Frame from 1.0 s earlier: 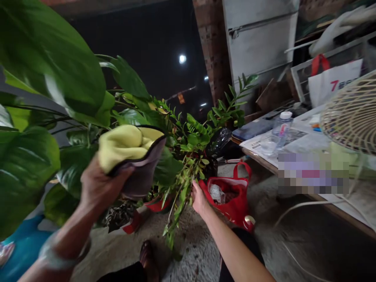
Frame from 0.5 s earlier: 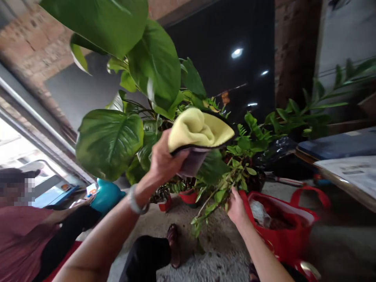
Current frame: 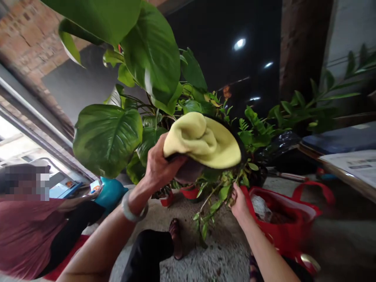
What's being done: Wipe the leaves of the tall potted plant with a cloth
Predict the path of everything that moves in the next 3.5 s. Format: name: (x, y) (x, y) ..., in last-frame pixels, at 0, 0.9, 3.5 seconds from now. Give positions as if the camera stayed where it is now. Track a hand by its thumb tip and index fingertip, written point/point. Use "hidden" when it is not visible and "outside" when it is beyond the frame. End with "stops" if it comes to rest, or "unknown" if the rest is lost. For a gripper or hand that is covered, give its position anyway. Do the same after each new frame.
yellow and grey cloth: (201, 145) (206, 227) (225, 182)
left hand: (185, 159)/(185, 141) (188, 212)/(203, 199) (214, 187)/(213, 174)
right hand: (233, 183)/(230, 185) (231, 182)/(223, 183) (241, 188)/(240, 186)

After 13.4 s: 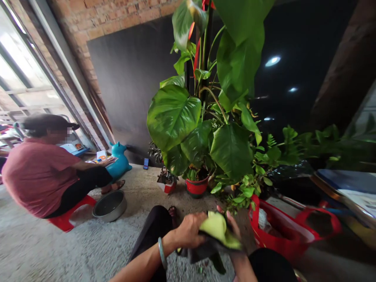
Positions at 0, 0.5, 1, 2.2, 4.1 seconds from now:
yellow and grey cloth: (216, 234) (220, 232) (208, 201) (213, 225) (195, 203)
left hand: (204, 241)/(209, 226) (210, 228)/(210, 214) (201, 208)/(202, 192) (201, 230)/(206, 215) (186, 210)/(189, 197)
right hand: (226, 212)/(220, 210) (224, 215)/(222, 210) (221, 213)/(218, 209) (230, 210)/(222, 205) (222, 229)/(225, 226)

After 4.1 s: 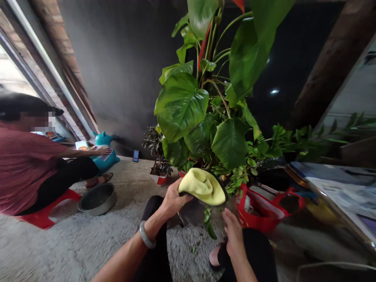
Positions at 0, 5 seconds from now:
left hand: (194, 197)/(194, 186) (173, 164)/(171, 162)

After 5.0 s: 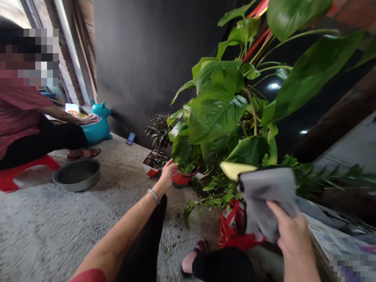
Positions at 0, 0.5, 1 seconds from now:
yellow and grey cloth: hidden (236, 195) (232, 203)
left hand: (177, 165)/(175, 161) (187, 169)/(186, 172) (185, 169)/(183, 173)

